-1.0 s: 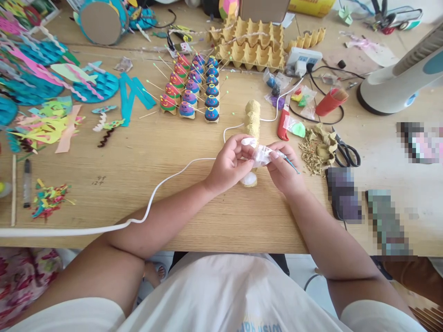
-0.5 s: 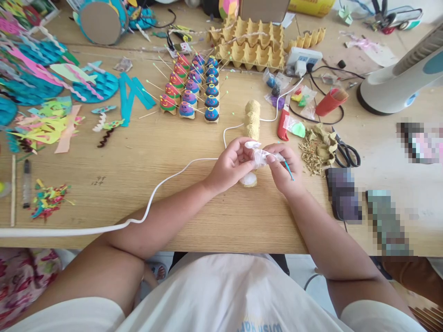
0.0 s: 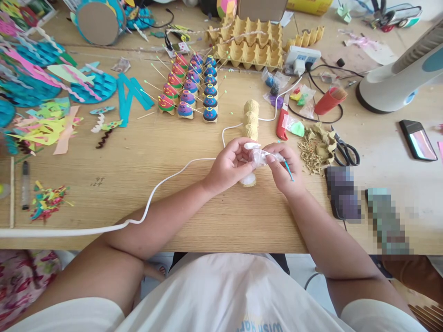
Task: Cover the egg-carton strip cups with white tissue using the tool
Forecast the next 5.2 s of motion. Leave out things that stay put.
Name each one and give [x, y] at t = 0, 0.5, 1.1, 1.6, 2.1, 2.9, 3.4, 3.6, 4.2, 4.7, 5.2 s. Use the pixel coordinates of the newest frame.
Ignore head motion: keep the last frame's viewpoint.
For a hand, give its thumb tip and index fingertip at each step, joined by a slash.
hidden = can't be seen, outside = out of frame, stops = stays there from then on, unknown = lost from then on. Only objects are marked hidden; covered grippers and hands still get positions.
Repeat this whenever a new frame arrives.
thin teal sculpting tool: [287, 166] [286, 164] [286, 166] [286, 160] [284, 163] [277, 167] [277, 167] [279, 166] stops
left hand: [259, 164]/[255, 145] [259, 166]/[256, 141] [257, 162]/[253, 146] [258, 161]/[252, 141] [256, 157]/[251, 143] [255, 156]/[249, 140] [255, 155]/[249, 142] [255, 156]/[251, 142] [258, 158]/[253, 142] stops
right hand: [266, 156]/[262, 157] [266, 154]/[262, 154] [263, 156]/[261, 159] [267, 153]/[266, 154] [264, 155]/[260, 154] [257, 159]/[256, 159] [257, 159]/[257, 160] [259, 156]/[258, 158] [265, 153]/[264, 152] stops

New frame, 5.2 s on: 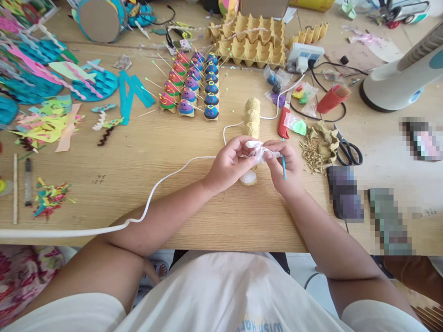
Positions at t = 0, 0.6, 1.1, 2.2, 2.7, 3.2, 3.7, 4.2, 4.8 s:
left hand: [261, 157]/[257, 144] [256, 149]/[251, 141] [258, 156]/[254, 137] [255, 152]/[248, 143] [262, 158]/[257, 139] [256, 151]/[254, 136] [262, 159]/[254, 140] [258, 152]/[245, 143] [259, 155]/[248, 140]
right hand: [265, 153]/[264, 153] [266, 151]/[263, 151] [272, 148]/[266, 151] [271, 150]/[265, 154] [266, 156]/[259, 157] [261, 156]/[263, 152] [258, 157]/[259, 158] [265, 151]/[264, 158] [260, 155]/[259, 160]

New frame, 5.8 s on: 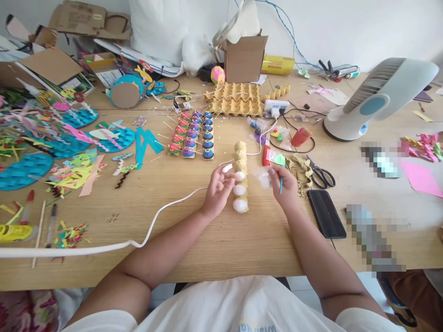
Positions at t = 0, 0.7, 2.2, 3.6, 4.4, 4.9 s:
thin teal sculpting tool: [281, 183] [258, 186] [260, 174] stops
small clear plastic wrapper: [264, 178] [277, 178] stops
small soft white wad: [227, 168] [237, 175] [244, 166] [242, 162] [243, 168] [243, 166]
left hand: [234, 180]/[229, 167] [211, 166]/[238, 175] [244, 164]/[242, 165] [241, 162]/[242, 160] [245, 168]/[246, 166] [245, 169]/[247, 163]
right hand: [267, 170]/[264, 174] [240, 184]/[240, 167] [247, 164]/[245, 173] [246, 163]/[244, 168] [248, 165]/[246, 177] [246, 165]/[244, 173]

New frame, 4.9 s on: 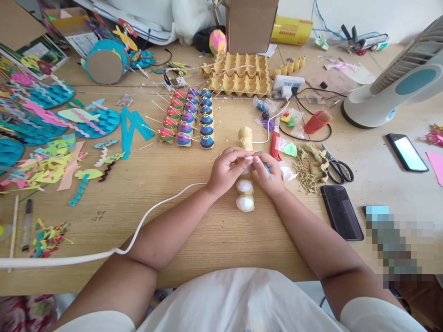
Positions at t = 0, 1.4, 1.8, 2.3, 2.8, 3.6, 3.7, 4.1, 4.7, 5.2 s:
yellow egg-carton strip with white-covered cups: [245, 171] [245, 171] [245, 171] [245, 171] [243, 171] [246, 185] [245, 184] [245, 179] stops
small soft white wad: [249, 158] [250, 159] [248, 162] [260, 147] [254, 150] [255, 152] [254, 153] [253, 151] [248, 154] [249, 156]
left hand: [252, 161]/[254, 154] [243, 154]/[247, 161] [246, 155]/[242, 168] [229, 148]/[236, 144] [225, 145]/[234, 144] [234, 149]/[243, 154] [235, 149]/[243, 154] [234, 149]/[239, 148] [249, 158]/[248, 149] [249, 156]/[246, 159]
right hand: [254, 156]/[250, 166] [257, 155]/[255, 168] [252, 159]/[250, 167] [267, 144]/[260, 150] [260, 147]/[256, 155] [261, 146]/[260, 160] [259, 146]/[258, 160] [258, 146]/[257, 157] [249, 155]/[250, 155] [252, 155]/[253, 164]

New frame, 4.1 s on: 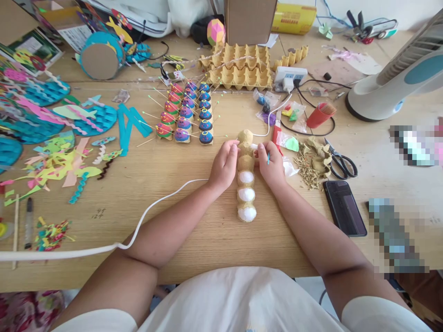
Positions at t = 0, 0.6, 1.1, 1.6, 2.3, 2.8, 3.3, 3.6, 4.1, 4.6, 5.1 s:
small soft white wad: [254, 147] [249, 150] [249, 152] [247, 156] [248, 152] [249, 154] [250, 155] [250, 157] [252, 147] [251, 147] [249, 152]
left hand: [234, 144]/[239, 144] [250, 153]/[248, 144] [249, 151]/[247, 155] [247, 149]/[240, 164] [245, 148]/[241, 156] [246, 149]/[246, 158] [246, 149]/[241, 161] [247, 149]/[240, 162] [217, 131]/[229, 146] [238, 138]/[238, 143] [248, 145]/[246, 147]
right hand: [259, 141]/[258, 153] [250, 151]/[251, 150] [253, 150]/[254, 159] [251, 151]/[253, 163] [250, 152]/[252, 157] [255, 147]/[253, 160] [246, 155]/[245, 153] [242, 156]/[246, 158] [255, 147]/[253, 150] [254, 148]/[251, 151] [254, 149]/[253, 160]

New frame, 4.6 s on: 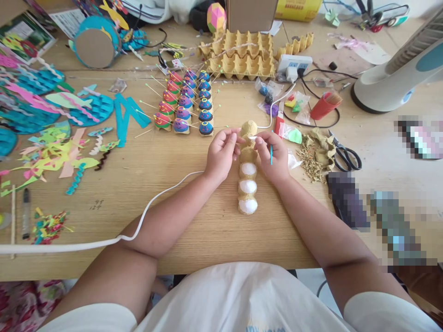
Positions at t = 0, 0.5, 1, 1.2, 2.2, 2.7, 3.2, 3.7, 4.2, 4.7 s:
thin teal sculpting tool: [271, 154] [270, 157] [272, 156] [273, 154] [271, 154] [270, 155] [267, 157] [270, 155] [270, 153] [280, 157]
small soft white wad: [253, 137] [250, 142] [251, 141] [249, 139] [251, 140] [249, 141] [250, 140] [251, 139] [251, 145] [257, 146]
left hand: [239, 128]/[239, 133] [250, 135]/[248, 138] [254, 140]/[251, 140] [249, 135]/[245, 138] [250, 138]/[247, 141] [247, 137]/[243, 146] [250, 138]/[247, 146] [246, 136]/[250, 142] [249, 138]/[246, 153] [257, 147]/[254, 144]
right hand: [256, 137]/[253, 142] [256, 138]/[254, 151] [258, 136]/[256, 153] [258, 136]/[252, 146] [257, 136]/[254, 148] [254, 140]/[254, 152] [251, 142]/[251, 149] [257, 141]/[258, 150] [256, 136]/[258, 153] [268, 136]/[264, 157]

